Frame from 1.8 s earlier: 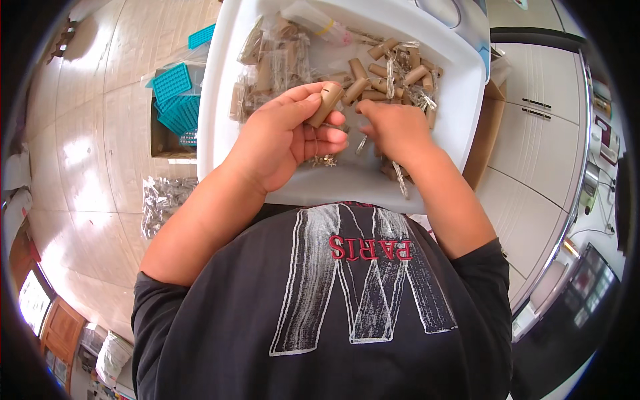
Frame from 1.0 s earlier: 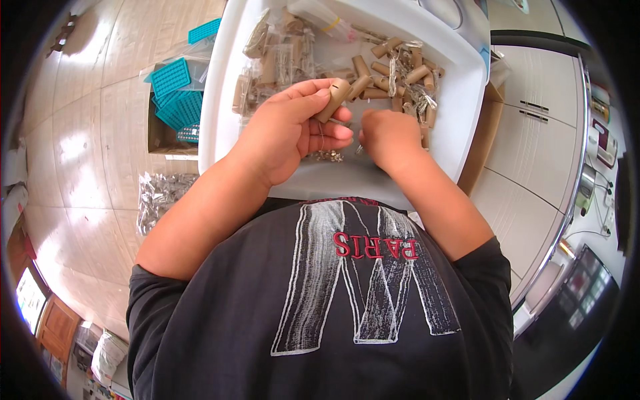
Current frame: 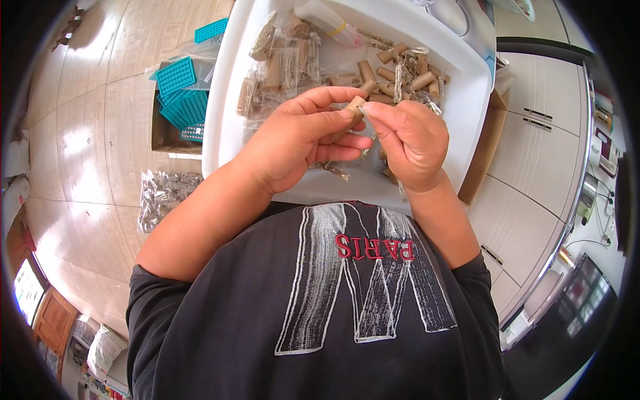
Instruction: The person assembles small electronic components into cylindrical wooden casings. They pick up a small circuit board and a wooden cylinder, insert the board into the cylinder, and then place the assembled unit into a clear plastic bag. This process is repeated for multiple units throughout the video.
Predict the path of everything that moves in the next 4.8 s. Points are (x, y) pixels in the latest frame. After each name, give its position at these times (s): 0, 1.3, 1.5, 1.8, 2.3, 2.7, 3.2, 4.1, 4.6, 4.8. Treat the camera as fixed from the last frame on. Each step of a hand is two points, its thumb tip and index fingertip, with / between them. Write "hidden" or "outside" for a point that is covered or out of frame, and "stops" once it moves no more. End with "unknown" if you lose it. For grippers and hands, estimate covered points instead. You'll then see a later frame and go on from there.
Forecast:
tan cork-shaped cylinder with wire bundle: (351, 112) (339, 119) (341, 119) (342, 120) (342, 122) (341, 124) (361, 119) (367, 115) (375, 129) (385, 126)
left hand: (346, 110)/(360, 96) (336, 94)/(355, 102) (336, 95)/(356, 101) (337, 95)/(357, 100) (337, 96)/(357, 101) (335, 98)/(354, 101) (352, 102)/(361, 107) (371, 123)/(369, 98) (367, 109)/(373, 109) (370, 84)/(369, 89)
right hand: (371, 120)/(372, 106) (368, 120)/(374, 117) (368, 120)/(374, 116) (362, 117)/(370, 114) (359, 118)/(370, 119) (355, 118)/(364, 117) (385, 104)/(369, 101) (431, 108)/(422, 107) (385, 135)/(388, 120) (394, 132)/(397, 116)

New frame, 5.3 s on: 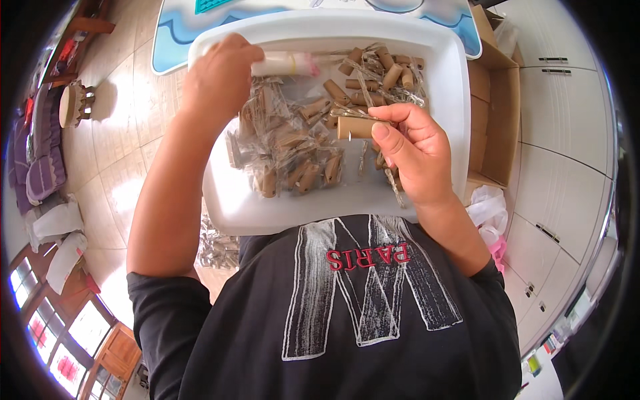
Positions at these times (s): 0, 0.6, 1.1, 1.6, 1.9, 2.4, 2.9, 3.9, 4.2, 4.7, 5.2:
tan cork-shaped cylinder with wire bundle: (361, 128) (358, 131) (357, 128) (367, 119) (359, 124) (348, 145) (335, 146) (345, 151) (348, 160) (349, 156) (347, 153)
small clear plastic bag: hidden hidden (266, 58) (299, 127) (300, 129) (316, 157) (330, 151) (336, 148) (341, 156) (344, 153) (340, 149)
rubber-banded bundle of clear bags with pink ends: (283, 65) (296, 77) (275, 60) stops
thin clear adhesive backing strip: hidden hidden hidden hidden hidden hidden hidden hidden hidden (382, 121) (394, 115)
left hand: (242, 70)/(253, 64) (278, 71)/(260, 67) (226, 68)/(226, 60) (280, 109)/(274, 115) (281, 116)/(275, 119) (330, 166)/(323, 151) (352, 155)/(349, 147) (324, 114)/(339, 111) (336, 123)/(346, 120) (336, 129)/(346, 124) (319, 120)/(325, 116)
right hand: (376, 129)/(373, 116) (371, 134)/(369, 118) (368, 132)/(365, 116) (376, 129)/(381, 106) (372, 134)/(374, 111) (364, 151)/(357, 128) (358, 142)/(354, 132) (363, 131)/(356, 122) (359, 126)/(356, 113) (419, 86)/(409, 91) (365, 121)/(360, 119)

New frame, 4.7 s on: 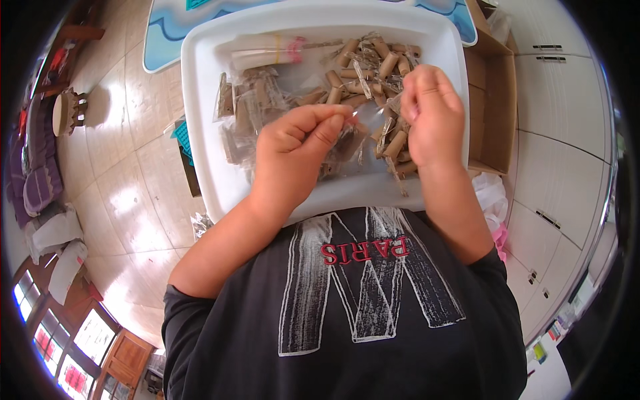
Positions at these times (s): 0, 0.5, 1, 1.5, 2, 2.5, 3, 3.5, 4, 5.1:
tan cork-shaped cylinder with wire bundle: (350, 145) (348, 141) (347, 146) (277, 156) hidden hidden hidden hidden hidden hidden
tan cork-shaped cylinder with wire bundle: (359, 88) (359, 88) (359, 88) (359, 88) (370, 88) (361, 137) (354, 102) (363, 100) (367, 94) (372, 81)
small clear plastic bag: (345, 142) (341, 138) (341, 143) (280, 151) hidden hidden hidden hidden hidden hidden
small clear plastic bag: hidden hidden hidden hidden hidden hidden hidden hidden (261, 47) (302, 109)
thin clear adhesive backing strip: (382, 108) (394, 101) (406, 95) (418, 88) hidden hidden hidden hidden hidden hidden
left hand: (336, 118)/(346, 112) (318, 108)/(324, 105) (321, 122)/(329, 121) (280, 125)/(275, 109) (354, 90)/(344, 83) (367, 106)/(373, 108) (338, 96)/(350, 104) (289, 58)/(273, 59) (232, 51)/(227, 54) (287, 106)/(280, 109)
right hand: (419, 72)/(408, 77) (366, 108)/(360, 107) (368, 108)/(360, 114) (463, 70)/(447, 68) (392, 91)/(398, 77) (400, 85)/(394, 79) (389, 101)/(384, 100) (380, 106)/(373, 92) (387, 101)/(378, 87) (385, 100)/(390, 78)

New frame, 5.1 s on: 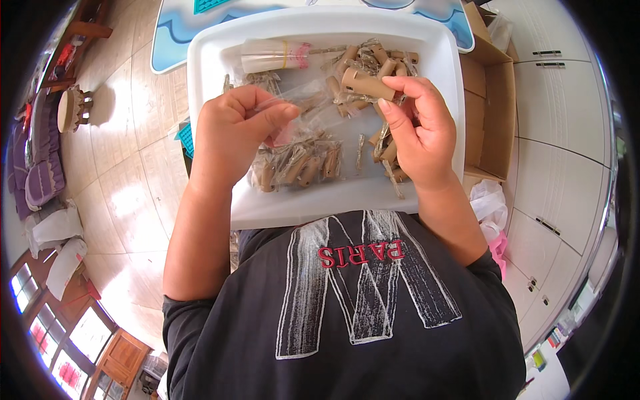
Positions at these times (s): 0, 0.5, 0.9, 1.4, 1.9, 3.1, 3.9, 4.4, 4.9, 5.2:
tan cork-shaped cylinder with wire bundle: (368, 85) (351, 113) (341, 131) (325, 136) (337, 144) (339, 138) (337, 135) (269, 144) stops
small clear plastic bag: (303, 112) (318, 141) (325, 154) (332, 129) (336, 140) (340, 136) (338, 135) (269, 144) stops
left hand: (289, 109)/(281, 112) (330, 139)/(323, 129) (342, 139)/(335, 128) (334, 108)/(334, 103) (336, 110)/(339, 105) (323, 105)/(328, 101) (319, 112)/(315, 98) (360, 154)/(381, 143) (383, 162)/(394, 154) (387, 166)/(391, 160)
right hand: (382, 104)/(387, 82) (372, 116)/(366, 100) (358, 129)/(352, 116) (368, 105)/(364, 96) (365, 117)/(358, 107) (385, 97)/(379, 103) (369, 99)/(360, 105) (479, 77)/(452, 73) (448, 96)/(430, 100) (442, 97)/(423, 102)

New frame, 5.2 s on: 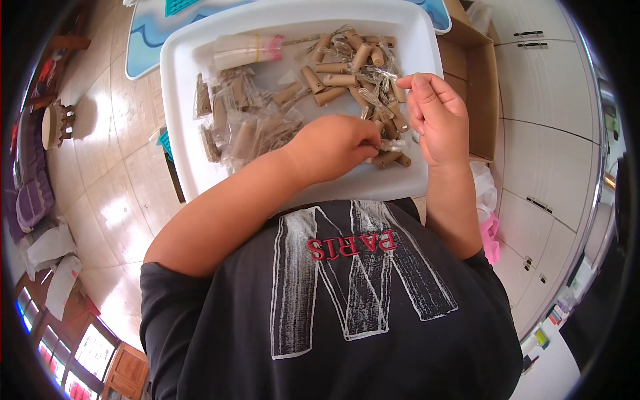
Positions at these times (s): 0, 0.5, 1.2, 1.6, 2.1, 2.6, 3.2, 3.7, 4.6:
tan cork-shaped cylinder with wire bundle: (388, 146) (374, 112) (348, 95) (352, 109) (363, 95) (357, 98) (383, 77) (382, 79) (360, 100)
small clear plastic bag: hidden hidden hidden hidden hidden (232, 48) (284, 97) (318, 122) (316, 123)
left hand: (367, 152)/(371, 146) (353, 108)/(350, 102) (349, 97)/(355, 93) (348, 86)/(357, 100) (227, 50)/(202, 57) (209, 51)/(201, 52) (277, 89)/(269, 93) (311, 105)/(305, 109) (307, 104)/(304, 108)
right hand: (418, 77)/(399, 84) (387, 100)/(378, 110) (420, 77)/(401, 80) (361, 111)/(357, 97) (372, 100)/(370, 88) (367, 103)/(364, 90) (387, 91)/(391, 68) (401, 84)/(385, 66) (372, 106)/(364, 82)

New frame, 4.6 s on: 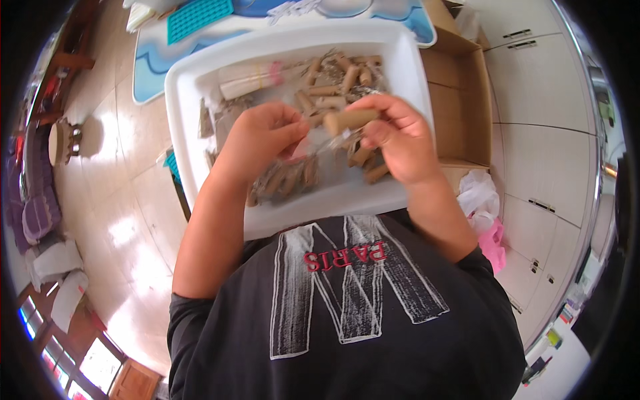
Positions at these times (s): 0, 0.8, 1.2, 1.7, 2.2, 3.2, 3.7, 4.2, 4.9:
tan cork-shaped cylinder with wire bundle: (351, 120) (314, 121) (354, 101) (336, 118) (334, 134) (327, 141) (330, 132) (314, 143) (309, 138)
small clear plastic bag: (314, 143) (291, 147) (297, 139) (306, 149) (311, 160) (309, 167) (305, 162) (305, 168) (310, 162)
left hand: (305, 126)/(303, 129) (285, 130)/(286, 132) (284, 115)/(283, 129) (305, 130)/(302, 128) (313, 142)/(315, 138) (316, 152)/(314, 143) (313, 136)/(323, 130) (321, 151)/(326, 134) (323, 139)/(323, 124)
right hand: (363, 125)/(355, 102) (324, 130)/(317, 114) (362, 113)/(365, 92) (350, 127)/(345, 108) (347, 139)/(335, 123) (340, 145)/(329, 127) (342, 138)/(334, 119) (335, 147)/(327, 122) (334, 137)/(335, 132)

